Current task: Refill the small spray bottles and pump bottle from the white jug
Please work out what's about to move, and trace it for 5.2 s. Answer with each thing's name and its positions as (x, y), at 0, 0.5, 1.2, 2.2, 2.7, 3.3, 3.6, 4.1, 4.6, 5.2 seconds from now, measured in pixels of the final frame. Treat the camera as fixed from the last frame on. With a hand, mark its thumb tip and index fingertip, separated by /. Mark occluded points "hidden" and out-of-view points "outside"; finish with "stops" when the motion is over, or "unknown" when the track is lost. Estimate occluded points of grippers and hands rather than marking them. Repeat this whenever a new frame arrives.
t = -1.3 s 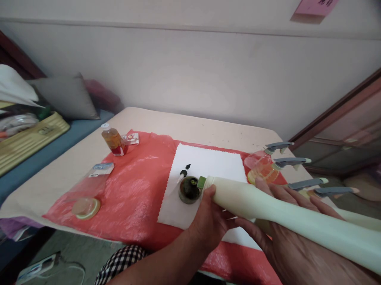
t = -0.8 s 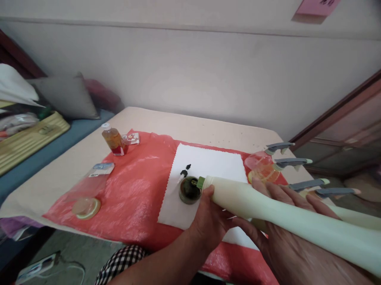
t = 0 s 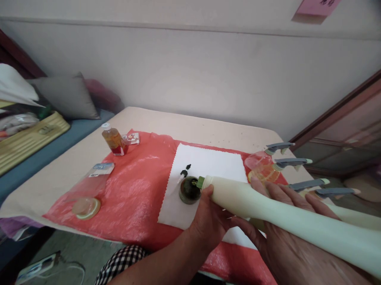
white detergent jug with green spout: (292, 219) (292, 218) (292, 219) (292, 220) (291, 221) (292, 221) (291, 219) (292, 216) (274, 161) (234, 162)
left hand: (212, 185)/(233, 186) (212, 184)/(233, 186) (212, 184)/(233, 186) (211, 185)/(235, 185) (211, 185)/(235, 185) (211, 185)/(234, 185) (212, 184)/(233, 186) (216, 183)/(235, 184) (168, 146)/(185, 148) (166, 148)/(171, 151)
right hand: (247, 217)/(243, 189) (249, 216)/(245, 187) (251, 218)/(241, 192) (248, 220)/(240, 192) (249, 218)/(240, 188) (250, 218)/(243, 190) (248, 219)/(241, 192) (261, 224)/(255, 186) (263, 174)/(274, 155) (231, 171)/(237, 167)

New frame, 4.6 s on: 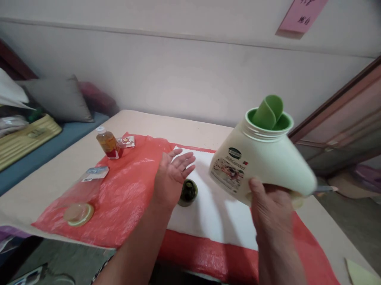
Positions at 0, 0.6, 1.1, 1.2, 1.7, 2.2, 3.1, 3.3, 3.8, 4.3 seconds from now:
white detergent jug with green spout: (261, 162) (226, 164) stops
dark green round bottle: (188, 192) (188, 192) (188, 192) (188, 192) (188, 192) (185, 193) (188, 189) (192, 189) (203, 195) (203, 194)
black pump head with tube: (180, 174) (180, 174) (180, 174) (180, 175) (212, 182) (218, 175) (195, 183) (200, 180) (212, 181) (211, 178)
left hand: (163, 149)/(180, 151) (162, 151)/(166, 154) (178, 181)/(174, 180) (178, 179)/(174, 178) (196, 194)/(193, 199) (183, 192)/(179, 176) (192, 204)/(187, 185) (195, 202)/(189, 185) (206, 209)/(201, 186) (207, 207)/(200, 186)
right hand: (252, 175)/(261, 157) (224, 173)/(230, 169) (227, 177)/(234, 175) (224, 178)/(227, 179) (203, 184)/(199, 175) (211, 176)/(211, 172) (188, 187)/(191, 179) (196, 183)/(196, 177) (207, 184)/(207, 179) (207, 183)/(206, 174)

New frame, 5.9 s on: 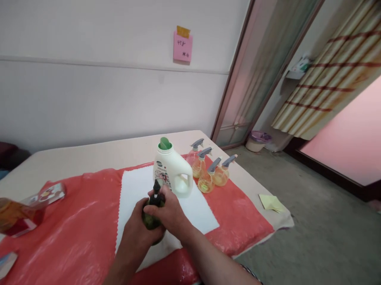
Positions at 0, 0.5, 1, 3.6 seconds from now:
dark green round bottle: (152, 219) (167, 219) (225, 189) (230, 199)
black pump head with tube: (157, 194) (173, 188) (236, 171) (237, 184)
left hand: (161, 222)/(149, 199) (167, 221)/(152, 194) (166, 219)/(159, 206) unknown
right hand: (144, 210)/(153, 196) (164, 198)/(164, 195) (225, 170)/(228, 174) (189, 247)/(185, 251)

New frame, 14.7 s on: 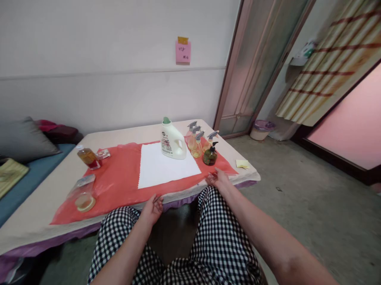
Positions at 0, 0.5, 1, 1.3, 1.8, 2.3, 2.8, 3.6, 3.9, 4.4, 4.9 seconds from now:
left hand: (156, 192)/(159, 193) (154, 182)/(158, 183) (155, 195)/(159, 197) (157, 200)/(160, 201) (168, 198)/(168, 198) (168, 203)/(166, 203) (171, 206)/(169, 205) (168, 206)/(167, 200) (165, 201)/(153, 187) (162, 185)/(146, 170) (161, 186)/(149, 171)
right hand: (213, 165)/(211, 167) (212, 159)/(210, 161) (222, 166)/(220, 169) (223, 166)/(225, 166) (176, 204)/(178, 198) (184, 205)/(186, 200) (181, 215)/(182, 208) (180, 197)/(178, 191) (182, 192)/(185, 175) (193, 176)/(196, 155) (192, 178)/(193, 158)

